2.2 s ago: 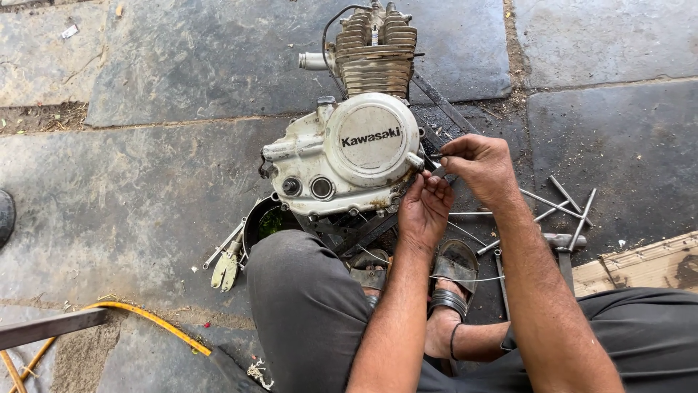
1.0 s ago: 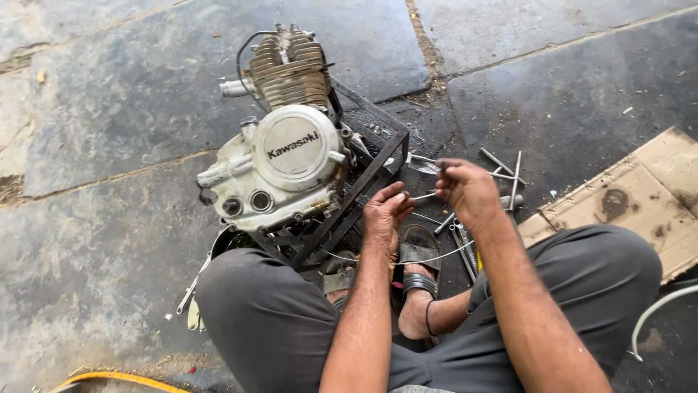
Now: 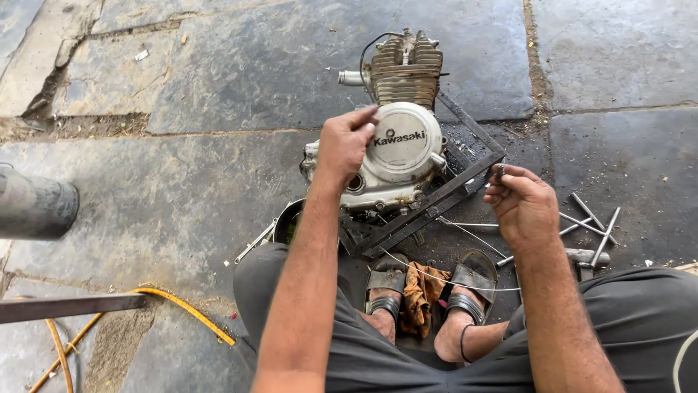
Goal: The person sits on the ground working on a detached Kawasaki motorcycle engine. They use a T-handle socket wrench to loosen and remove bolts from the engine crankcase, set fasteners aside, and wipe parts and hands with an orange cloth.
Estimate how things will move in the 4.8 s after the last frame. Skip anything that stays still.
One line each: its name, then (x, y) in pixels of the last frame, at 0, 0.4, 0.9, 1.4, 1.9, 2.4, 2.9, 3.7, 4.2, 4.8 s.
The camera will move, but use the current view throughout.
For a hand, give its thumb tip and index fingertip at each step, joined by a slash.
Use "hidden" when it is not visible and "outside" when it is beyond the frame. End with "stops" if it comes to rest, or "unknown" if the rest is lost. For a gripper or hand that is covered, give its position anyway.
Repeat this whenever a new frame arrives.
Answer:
orange cloth: (421, 297) (423, 294) (425, 290) (433, 321) (416, 258) (406, 259) (409, 278) (416, 238) (412, 275) (431, 264)
short metal bolt: (498, 172) (511, 156) (531, 145) (514, 148) (465, 176) (437, 202) hidden hidden hidden hidden
left hand: (370, 125)/(372, 106) (440, 283)/(423, 274) (418, 287)/(411, 274) (421, 322)/(421, 313) (358, 240)/(372, 227) (356, 229)/(372, 220) (395, 255)/(390, 231) (406, 261)/(404, 240) (409, 258)/(399, 248) (419, 253)/(415, 246)
right hand: (507, 174)/(501, 166) (519, 163)/(528, 155) (539, 153)/(547, 145) (529, 153)/(530, 148) (475, 183)/(481, 172) (441, 211)/(453, 202) (400, 242)/(403, 241) (420, 249)/(421, 246) (413, 259)/(418, 258) (430, 251)/(422, 242)

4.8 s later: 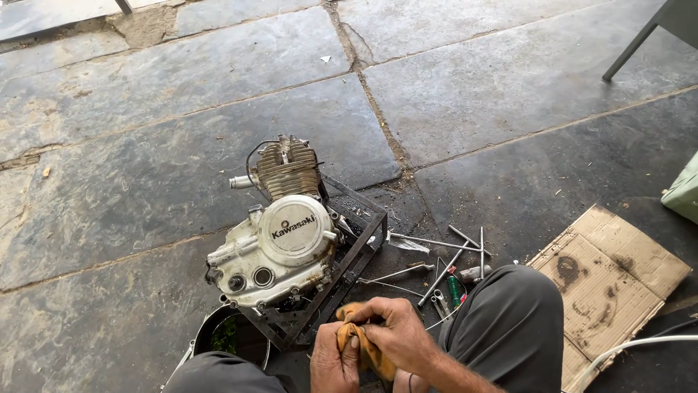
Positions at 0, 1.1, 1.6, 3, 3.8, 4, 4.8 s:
orange cloth: (365, 341) (362, 362) (366, 334) (355, 329) (367, 346) (368, 350) (366, 317)
left hand: (354, 331)/(349, 326) (353, 338)/(354, 338) (361, 332)/(355, 325) (315, 314)/(339, 298) (354, 302)/(350, 312) (343, 302)/(346, 321) (365, 307)/(353, 301)
right hand: (362, 327)/(354, 320) (367, 340)/(367, 338) (369, 323)/(367, 330) (370, 301)/(370, 286) (367, 310)/(362, 300) (362, 317)/(356, 311) (364, 301)/(366, 305)

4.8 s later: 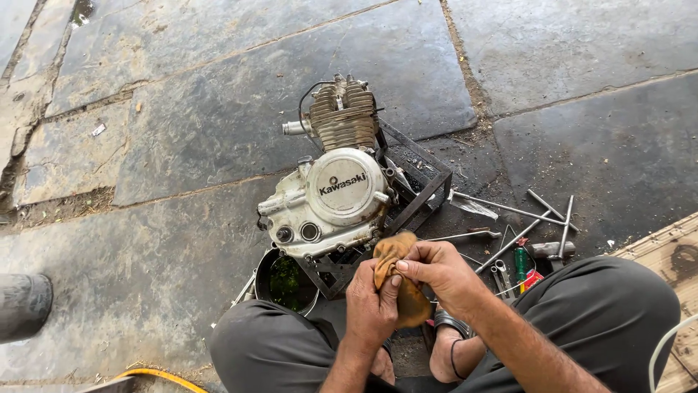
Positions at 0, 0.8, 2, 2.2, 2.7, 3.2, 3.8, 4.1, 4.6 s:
orange cloth: (401, 282) (414, 310) (397, 298) (396, 279) (392, 276) (399, 274) (395, 271) (397, 273) (402, 291)
short metal bolt: hidden hidden hidden hidden (442, 222) (421, 230) (413, 245) (411, 247) (415, 242)
left hand: (400, 273)/(389, 264) (383, 259)/(400, 271) (385, 257)/(379, 245) (388, 258)/(372, 240) (364, 255)/(359, 234) (376, 258)/(372, 231) (383, 259)/(369, 230) (374, 255)/(374, 232) (393, 268)/(382, 243)
right hand: (402, 264)/(404, 268) (401, 265)/(398, 257) (399, 281)/(397, 276) (405, 273)/(402, 267) (455, 225)/(453, 217) (432, 240)/(431, 235) (416, 251)/(412, 239) (416, 246)/(411, 238) (407, 267)/(402, 257)

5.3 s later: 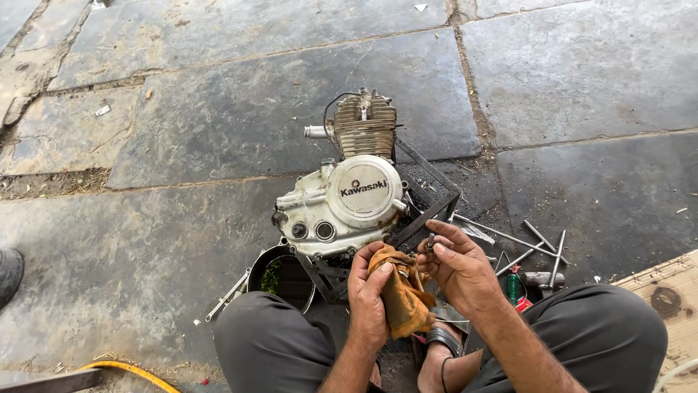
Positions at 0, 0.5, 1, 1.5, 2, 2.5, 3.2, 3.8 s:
orange cloth: (401, 291) (404, 290) (413, 291) (408, 303) hidden hidden (199, 211) (411, 350)
short metal bolt: (430, 247) (432, 243) (439, 241) (447, 240) (454, 239) (451, 244) (432, 238) (448, 225)
left hand: (386, 264)/(383, 245) (394, 265)/(387, 244) (408, 267)/(398, 245) (396, 259)/(403, 256) outside unknown
right hand: (440, 246)/(430, 227) (443, 240)/(431, 234) (416, 267)/(413, 260) (413, 279)/(411, 271) (469, 239)/(462, 234) (462, 244)/(455, 239) (443, 238)/(437, 233) (455, 226)/(448, 216)

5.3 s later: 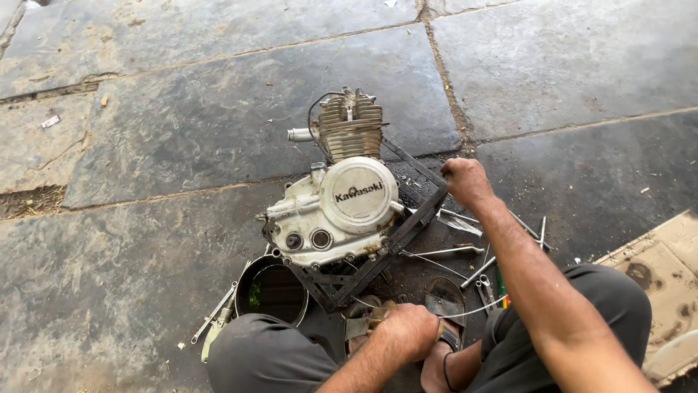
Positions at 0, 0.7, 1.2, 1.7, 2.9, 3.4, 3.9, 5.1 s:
orange cloth: (381, 317) (384, 320) (383, 311) (440, 331) (416, 268) (447, 261) (434, 282) (402, 278)
left hand: (423, 345)/(420, 337) (427, 346)/(423, 340) (428, 339)/(424, 330) (423, 338)/(442, 314) (411, 276)/(404, 212) (440, 295)/(436, 235) (452, 282)/(457, 263) (422, 254)/(428, 252)
right hand: (449, 171)/(442, 171) (442, 171)/(431, 158) (385, 182)/(381, 175) (353, 193)/(350, 192) (476, 247)/(468, 242) (536, 221)/(524, 218) (398, 347)/(398, 342) (430, 251)/(431, 248)

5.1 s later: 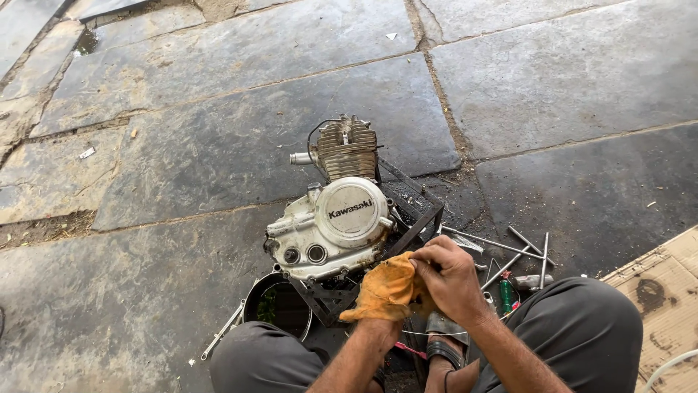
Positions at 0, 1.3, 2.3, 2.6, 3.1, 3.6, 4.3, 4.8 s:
orange cloth: (389, 288) (388, 294) (382, 292) (382, 294) (382, 289) (386, 288) (390, 299) (399, 303)
small metal washer: hidden (441, 229) hidden hidden (408, 271) (409, 264) hidden hidden
left hand: (408, 265)/(415, 263) (409, 268)/(415, 280) (394, 255)/(402, 270) (405, 292)/(399, 267) (407, 284)/(405, 271) (384, 272)/(401, 267) (406, 283)/(411, 281) (417, 288)/(421, 292)
right hand: (416, 262)/(417, 259) (452, 234)/(445, 234) (409, 282)/(399, 269) (411, 272)/(402, 261) (414, 277)/(404, 263) (414, 278)/(409, 259) (418, 284)/(408, 271) (420, 282)/(412, 275)

